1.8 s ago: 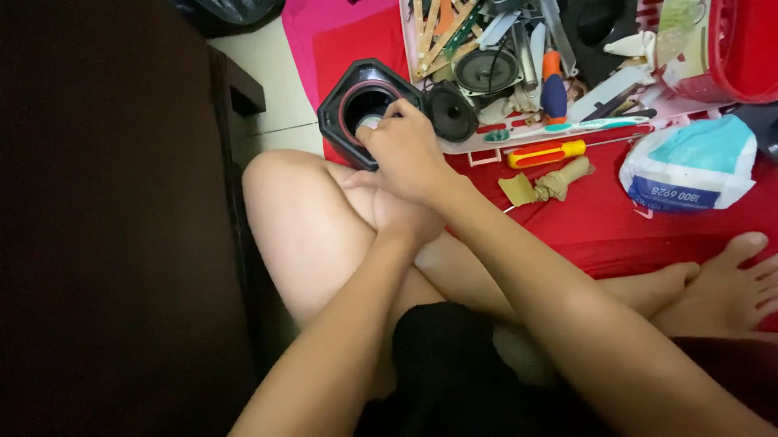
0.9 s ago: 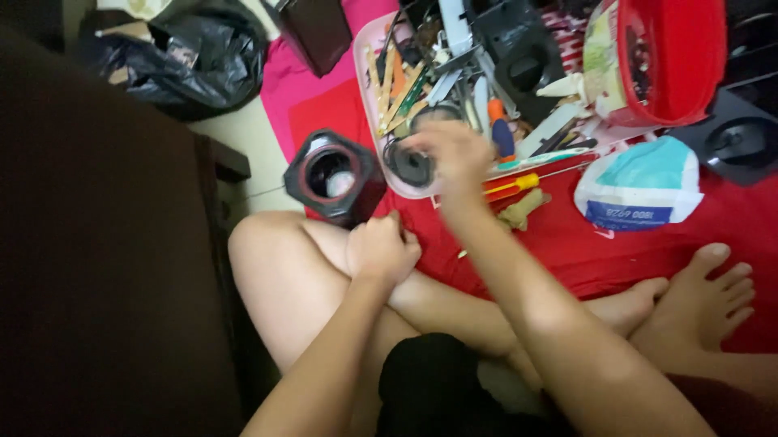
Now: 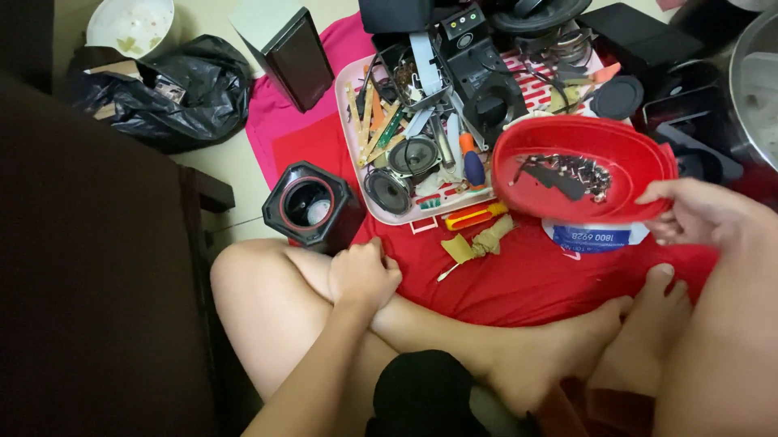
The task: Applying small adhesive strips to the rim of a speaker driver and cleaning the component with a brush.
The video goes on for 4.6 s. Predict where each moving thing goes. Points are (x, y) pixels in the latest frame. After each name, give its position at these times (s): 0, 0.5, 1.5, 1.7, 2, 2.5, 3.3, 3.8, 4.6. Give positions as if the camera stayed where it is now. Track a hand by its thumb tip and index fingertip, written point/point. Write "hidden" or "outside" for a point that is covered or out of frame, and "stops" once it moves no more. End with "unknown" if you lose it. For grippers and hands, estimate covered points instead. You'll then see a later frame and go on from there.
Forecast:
red plastic tub of small parts: (583, 170) (604, 238) (553, 278) stops
black plastic panel with round hole: (492, 102) (492, 102) (546, 62) (593, 97) hidden hidden hidden hidden hidden
black speaker casing with colored jacks: (468, 46) (468, 46) (468, 46) (468, 46) (468, 46) (478, 56) (576, 97) (597, 95) (597, 95)
left hand: (385, 261)/(375, 264) (387, 261)/(377, 265) (389, 259)/(380, 260) (388, 259)/(379, 260) (387, 260)/(380, 261) (385, 261)/(378, 260) (382, 262)/(374, 262) (384, 261)/(376, 262) (434, 227)/(419, 242)
right hand: (646, 198)/(649, 212) (660, 231)/(661, 223) (537, 82)/(584, 62) (591, 74)/(650, 73) (544, 93)/(579, 84) (494, 89)/(531, 74) (566, 128)/(636, 134) (532, 87)/(530, 79) (640, 93)/(630, 104)

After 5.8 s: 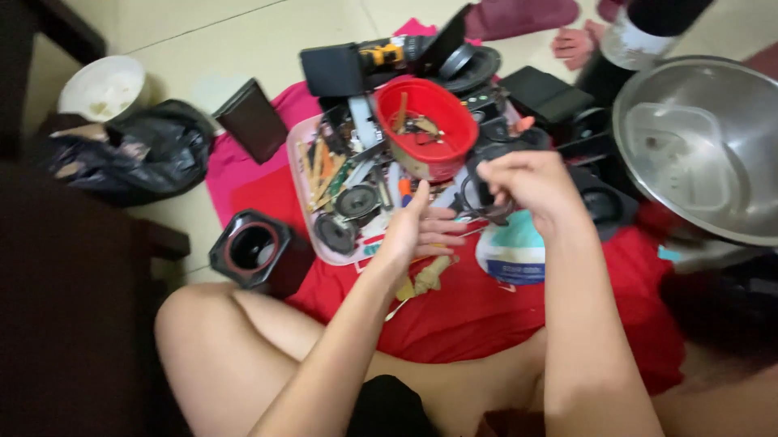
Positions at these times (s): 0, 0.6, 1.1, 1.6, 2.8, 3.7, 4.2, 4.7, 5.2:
translucent gray ring with tabs: (484, 194) (355, 262) (297, 280) (336, 300) (272, 314) (284, 305) (289, 328) (275, 312) (273, 301)
small yellow piece of tape: (405, 288) (405, 288) (405, 288) (405, 288) (405, 288) (405, 288) (405, 288) (400, 290) (322, 257)
left hand: (426, 182)/(446, 219) (326, 236)/(345, 240) (204, 361)/(202, 324) (156, 425)/(169, 404) (249, 318)/(248, 334) (257, 305)/(256, 323) (264, 332)/(266, 345) (254, 315)/(256, 329) (251, 305)/(255, 318)
right hand: (488, 170)/(484, 173) (340, 253)/(329, 239) (326, 270)/(327, 267) (359, 287)/(358, 284) (296, 292)/(298, 306) (461, 286)/(464, 286) (466, 290)/(459, 288) (393, 291)/(411, 273) (315, 280)/(321, 264)

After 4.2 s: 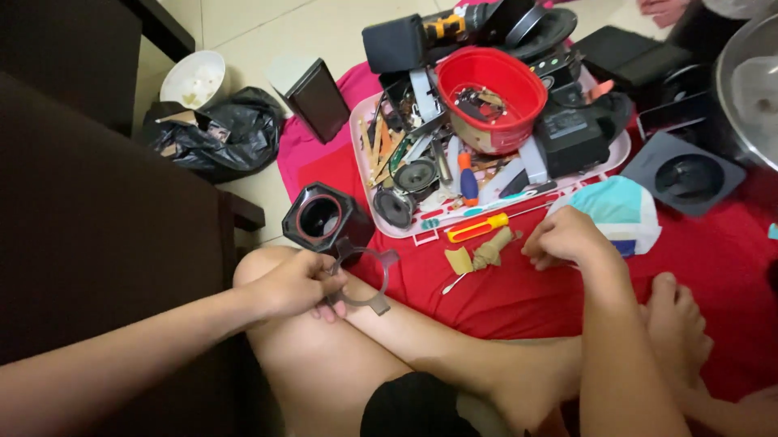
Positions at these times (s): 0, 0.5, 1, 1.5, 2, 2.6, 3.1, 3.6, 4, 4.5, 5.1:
translucent gray ring with tabs: (360, 277) (347, 264) (345, 254) (350, 243) (360, 252) (374, 248) (372, 230) (375, 224) (377, 240) (391, 261) (391, 279)
small yellow piece of tape: (458, 260) (457, 254) (379, 218) (369, 235) (365, 242) (381, 226) (389, 207) (401, 211) (391, 217) (380, 224) (378, 248)
left hand: (338, 278)/(340, 290) (329, 266)/(330, 278) (326, 256)/(330, 268) (331, 245)/(337, 257) (348, 271)/(348, 270) (366, 284)/(364, 271) (370, 263)/(355, 240) (359, 231)/(357, 231) (366, 247)/(362, 244) (375, 257)/(375, 254) (274, 364)/(271, 359)
right hand: (532, 253)/(525, 252) (456, 253)/(473, 238) (382, 234)/(388, 221) (373, 240)/(384, 225) (380, 246)/(380, 235) (395, 224)/(388, 218) (401, 208)/(399, 200) (402, 213)/(399, 205) (400, 226)/(397, 215) (389, 225)/(390, 205) (388, 246)/(388, 230)

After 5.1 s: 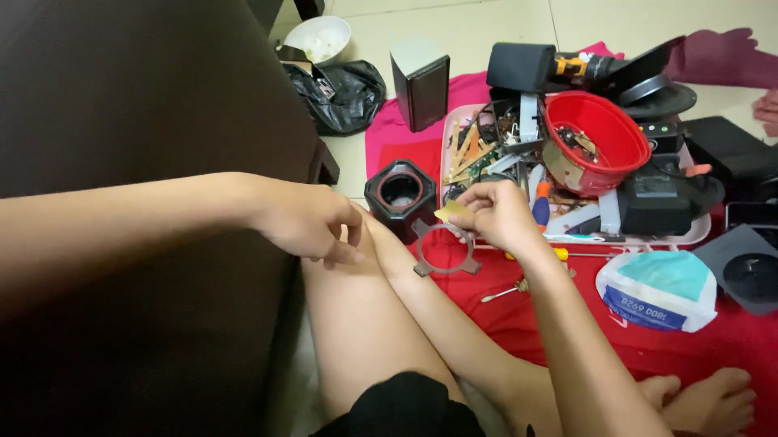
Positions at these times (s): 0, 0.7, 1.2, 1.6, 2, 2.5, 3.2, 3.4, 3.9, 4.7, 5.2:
translucent gray ring with tabs: (445, 249) (444, 211) (415, 234) (420, 198) (417, 212) (417, 221) (420, 218) (418, 221) (418, 200) (434, 202) (431, 211)
small yellow piece of tape: (452, 212) (461, 175) (425, 212) (447, 192) (438, 194) (436, 205) (441, 196) (441, 200) (439, 196) (447, 199) (443, 206)
left hand: (356, 255)/(347, 256) (417, 197)/(399, 214) (394, 212)/(395, 228) (409, 201)/(406, 212) (399, 205)/(400, 214) (401, 210)/(398, 220) (394, 229)/(400, 216) (394, 229)/(403, 216) (396, 186)/(397, 190) (410, 200)/(400, 183) (408, 203)/(412, 200)
right hand: (455, 219)/(458, 207) (455, 182)/(467, 174) (434, 213)/(436, 203) (452, 190)/(456, 184) (441, 196)/(447, 190) (446, 209)/(448, 197) (451, 196)/(451, 191) (450, 199)/(451, 192) (446, 196)/(450, 189) (457, 197)/(461, 191) (452, 207)/(454, 197)

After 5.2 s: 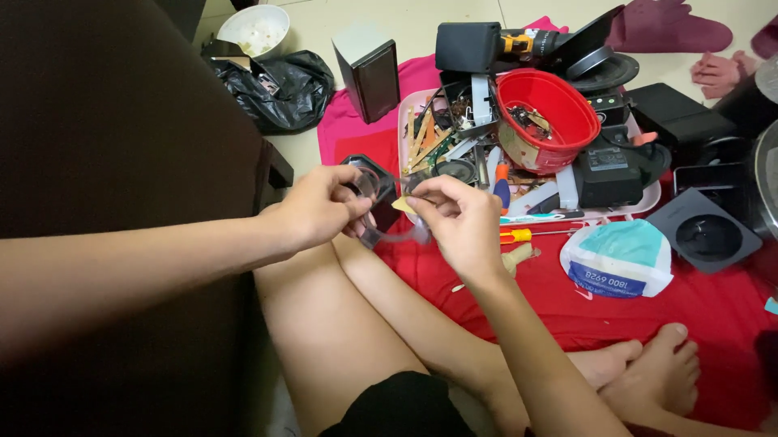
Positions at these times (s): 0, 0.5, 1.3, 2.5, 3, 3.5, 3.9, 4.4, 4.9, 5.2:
translucent gray ring with tabs: (391, 210) (406, 206) (392, 228) (393, 228) (400, 204) (405, 224) (424, 195) (406, 219) (403, 231) (401, 226)
small yellow piece of tape: (404, 204) (422, 187) (402, 206) (402, 220) (422, 193) (420, 208) (436, 190) (426, 194) (414, 209) (406, 211)
left hand: (366, 203)/(371, 198) (374, 223)/(369, 222) (373, 213)/(375, 228) (370, 221)/(368, 221) (375, 207)/(375, 217) (373, 213)/(383, 218) (385, 211)/(379, 214) (380, 221)/(373, 236) (377, 229)/(373, 243) (377, 216)/(375, 223)
right hand: (413, 204)/(414, 193) (432, 185)/(436, 178) (399, 206)/(398, 197) (406, 214)/(401, 204) (424, 186)/(426, 180) (425, 202)/(423, 195) (441, 186)/(443, 181) (437, 192)/(438, 183) (422, 205)/(422, 195) (415, 205)/(414, 196)

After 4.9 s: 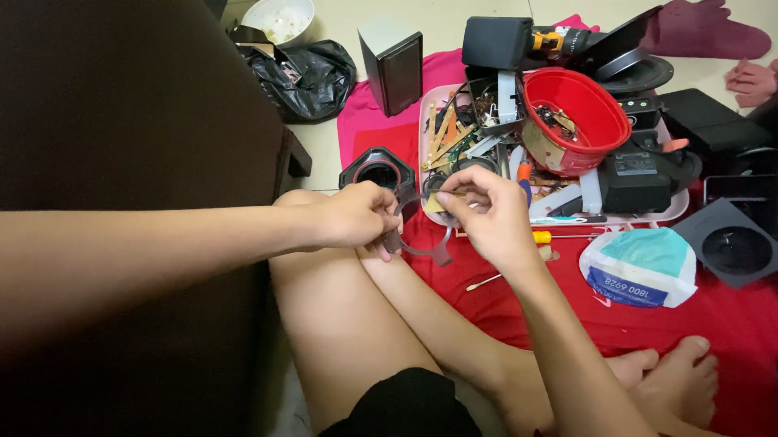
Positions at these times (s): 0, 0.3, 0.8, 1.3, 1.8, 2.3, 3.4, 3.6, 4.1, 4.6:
translucent gray ring with tabs: (422, 225) (420, 219) (414, 204) (408, 219) (416, 213) (414, 216) (423, 224) (436, 218) (431, 233) (425, 195)
small yellow piece of tape: (434, 203) (426, 205) (429, 194) (424, 203) (424, 200) (428, 200) (429, 189) (452, 196) (438, 200) (431, 191)
left hand: (395, 221)/(391, 234) (395, 208)/(392, 215) (393, 201)/(391, 196) (391, 212)/(383, 200) (392, 207)/(392, 219) (389, 208)/(391, 219) (395, 209)/(395, 206) (384, 195)/(402, 176) (397, 227)/(393, 220) (395, 212)/(386, 224)
right hand: (443, 200)/(443, 189) (435, 198)/(435, 189) (437, 189)/(439, 182) (436, 197)/(437, 190) (434, 195)/(434, 188) (434, 194)/(433, 189) (443, 181)/(449, 175) (454, 190)/(460, 187) (445, 191)/(448, 193) (434, 187)/(444, 176)

